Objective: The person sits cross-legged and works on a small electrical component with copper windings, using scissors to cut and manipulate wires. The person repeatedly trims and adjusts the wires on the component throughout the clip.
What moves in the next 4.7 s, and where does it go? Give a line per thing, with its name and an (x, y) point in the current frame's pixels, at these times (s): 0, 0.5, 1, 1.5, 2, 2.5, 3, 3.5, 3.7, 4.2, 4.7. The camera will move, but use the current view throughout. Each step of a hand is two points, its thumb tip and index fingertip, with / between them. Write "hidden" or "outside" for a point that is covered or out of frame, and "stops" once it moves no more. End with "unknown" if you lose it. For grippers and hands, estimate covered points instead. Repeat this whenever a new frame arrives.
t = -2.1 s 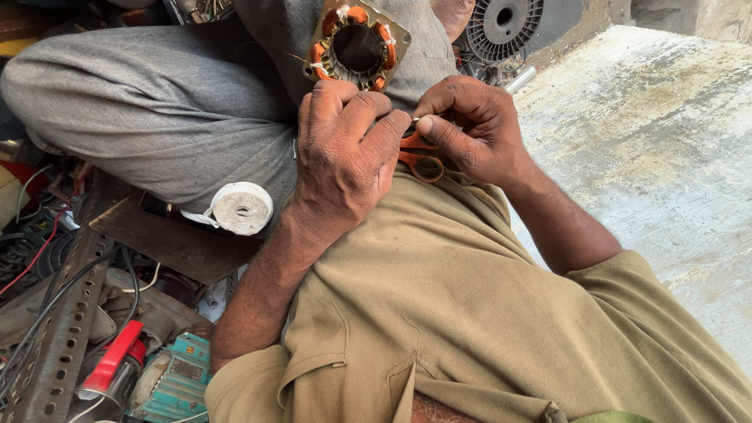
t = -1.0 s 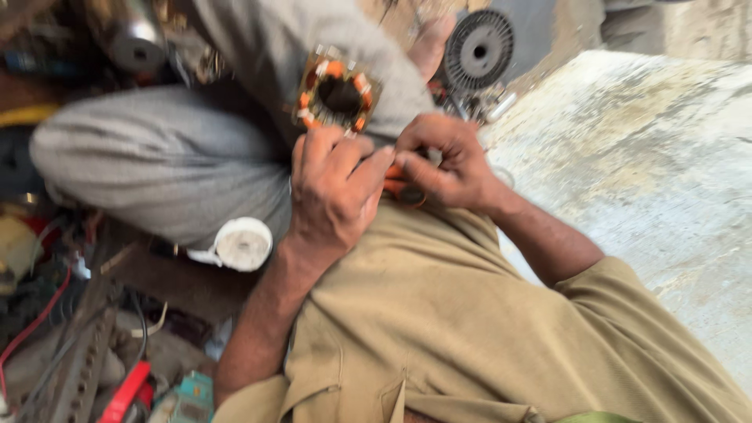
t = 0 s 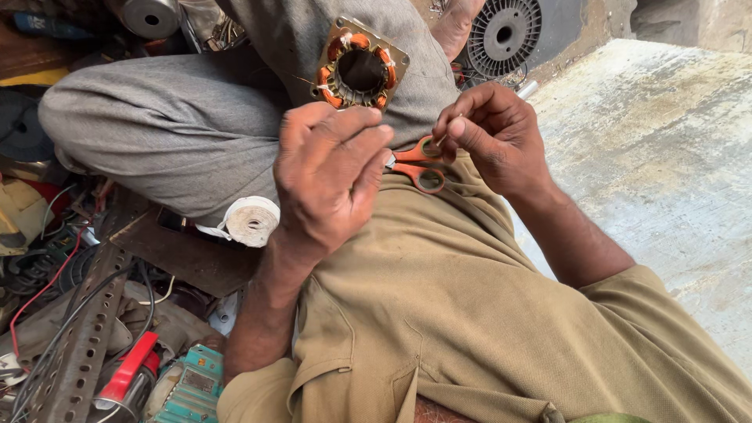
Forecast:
left hand: (392, 153)/(392, 135) (423, 151)/(418, 139) (422, 147)/(416, 139) (422, 147)/(414, 139) (422, 149)/(413, 138) (419, 148)/(415, 137) (419, 147)/(414, 139) (420, 151)/(415, 141) (421, 152)/(414, 141) (421, 151)/(413, 142) (423, 152)/(418, 136)
right hand: (455, 123)/(457, 115) (448, 118)/(454, 108) (444, 125)/(452, 113) (445, 126)/(454, 114) (445, 125)/(453, 113) (442, 127)/(451, 116) (437, 138)/(441, 124) (441, 136)/(440, 122) (440, 136)/(440, 123) (440, 135)/(440, 123) (436, 140)/(438, 127)

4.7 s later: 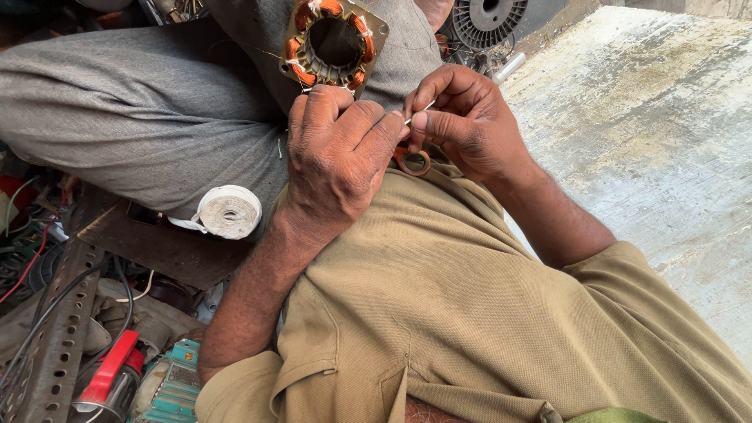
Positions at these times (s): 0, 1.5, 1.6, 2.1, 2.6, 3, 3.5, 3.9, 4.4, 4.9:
square motor stator with copper windings: (335, 40) (337, 38) (337, 38) (340, 37) (342, 36) (341, 34) (343, 34) (345, 36) (347, 34) (352, 28)
short white insulation sleeve: (421, 112) (405, 103) (404, 102) (397, 98) (397, 99) (377, 108) (354, 88) (353, 85) (353, 83) (364, 77)
left hand: (407, 131)/(401, 114) (373, 115)/(373, 106) (365, 114)/(367, 108) (360, 103)/(366, 94) (364, 105)/(370, 95) (371, 107)/(372, 97) (380, 103)/(378, 99) (381, 94)/(368, 88) (379, 80)/(368, 74) (376, 79)/(371, 72)
right hand: (421, 117)/(422, 103) (406, 111)/(415, 98) (404, 109)/(412, 96) (396, 106)/(404, 92) (425, 84)/(418, 72) (426, 99)/(424, 93) (453, 59)/(436, 55) (410, 47)/(412, 31) (397, 70)/(406, 68) (402, 57)/(408, 51)

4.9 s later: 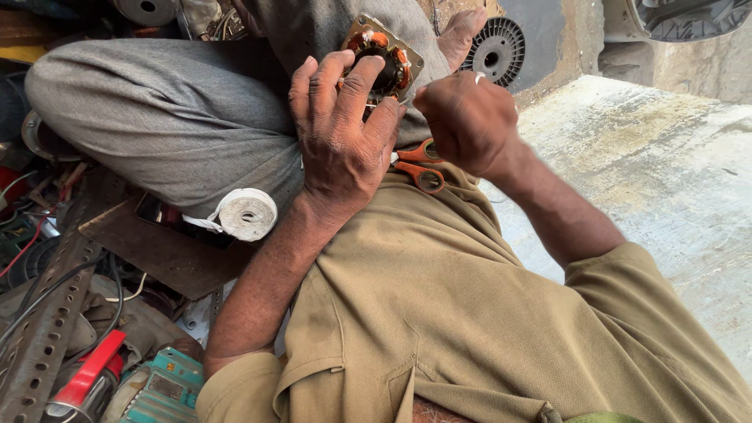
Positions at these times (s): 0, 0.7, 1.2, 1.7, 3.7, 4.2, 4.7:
square motor stator with copper windings: (378, 67) (378, 65) (381, 63) (380, 64) (385, 87) stops
short white insulation sleeve: (388, 107) (396, 103) (402, 100) (397, 100) (401, 133) stops
left hand: (394, 111)/(391, 105) (397, 107)/(395, 105) (396, 107)/(397, 104) (396, 107)/(397, 102) (376, 58)/outside (370, 25)/outside (373, 74)/(364, 59)
right hand: (420, 95)/(425, 90) (442, 85)/(437, 79) (437, 70)/(424, 90) (417, 83)/(429, 74) outside (394, 74)/(392, 39) (399, 37)/(395, 37)

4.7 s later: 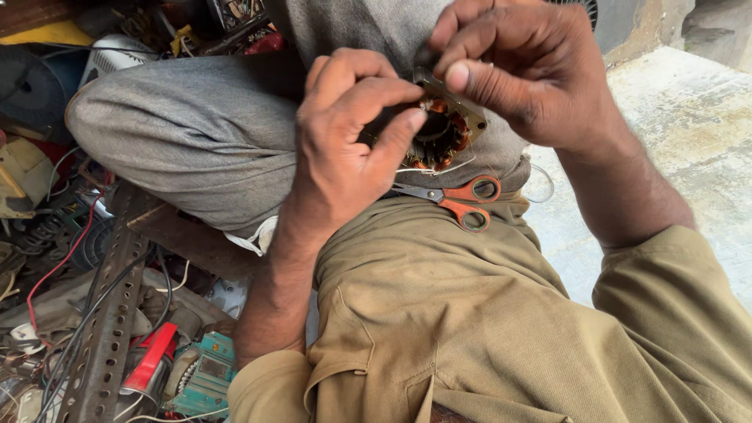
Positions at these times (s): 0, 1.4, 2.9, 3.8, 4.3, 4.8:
left hand: (420, 109)/(410, 95) (410, 102)/(399, 104) (380, 105)/(368, 104) (362, 108)/(349, 113) (283, 110)/(271, 108) unknown
right hand: (454, 77)/(449, 72) (481, 88)/(479, 78) (495, 133)/(498, 111) (571, 79)/(576, 66) (624, 15)/outside (659, 39)/(665, 19)

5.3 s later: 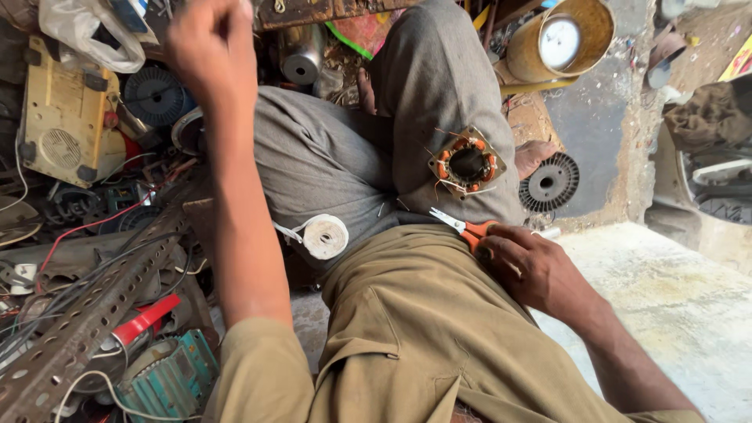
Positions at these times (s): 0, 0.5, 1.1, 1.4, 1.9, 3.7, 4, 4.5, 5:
square motor stator with copper windings: (468, 162) (468, 162) (468, 162) (468, 162) (468, 162) (468, 162) (468, 162) (468, 146) (489, 154)
orange-handled scissors: (466, 230) (462, 220) (436, 238) (436, 242) (437, 244) (461, 237) (467, 246) stops
long white insulation sleeve: hidden (406, 146) (458, 197) (440, 201) (458, 201) hidden hidden hidden hidden
short white insulation sleeve: hidden hidden hidden hidden hidden hidden (466, 234) (581, 206) (550, 199)
right hand: (493, 267)/(484, 240) (483, 241)/(472, 207) (450, 274)/(425, 224) (440, 279)/(420, 230) (447, 293)/(420, 237) (474, 265)/(474, 253) (459, 246)/(463, 219) (585, 210)/(582, 206) (546, 201)/(550, 193)

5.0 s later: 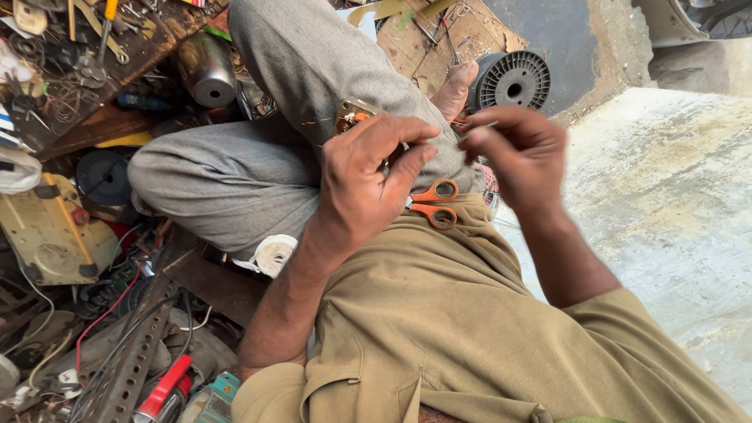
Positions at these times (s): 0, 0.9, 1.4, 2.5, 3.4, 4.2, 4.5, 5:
short white insulation sleeve: (479, 129) (463, 125) (464, 126) (459, 134) (455, 136) stops
left hand: (431, 146)/(427, 132) (418, 152)/(417, 142) (427, 160)/(423, 150) (431, 154)/(425, 146) (423, 148)/(418, 143) stops
right hand: (476, 133)/(476, 123) (468, 123)/(460, 121) (467, 127)/(462, 118) (459, 139)/(457, 126) (458, 138)/(454, 126) (456, 140)/(452, 128) stops

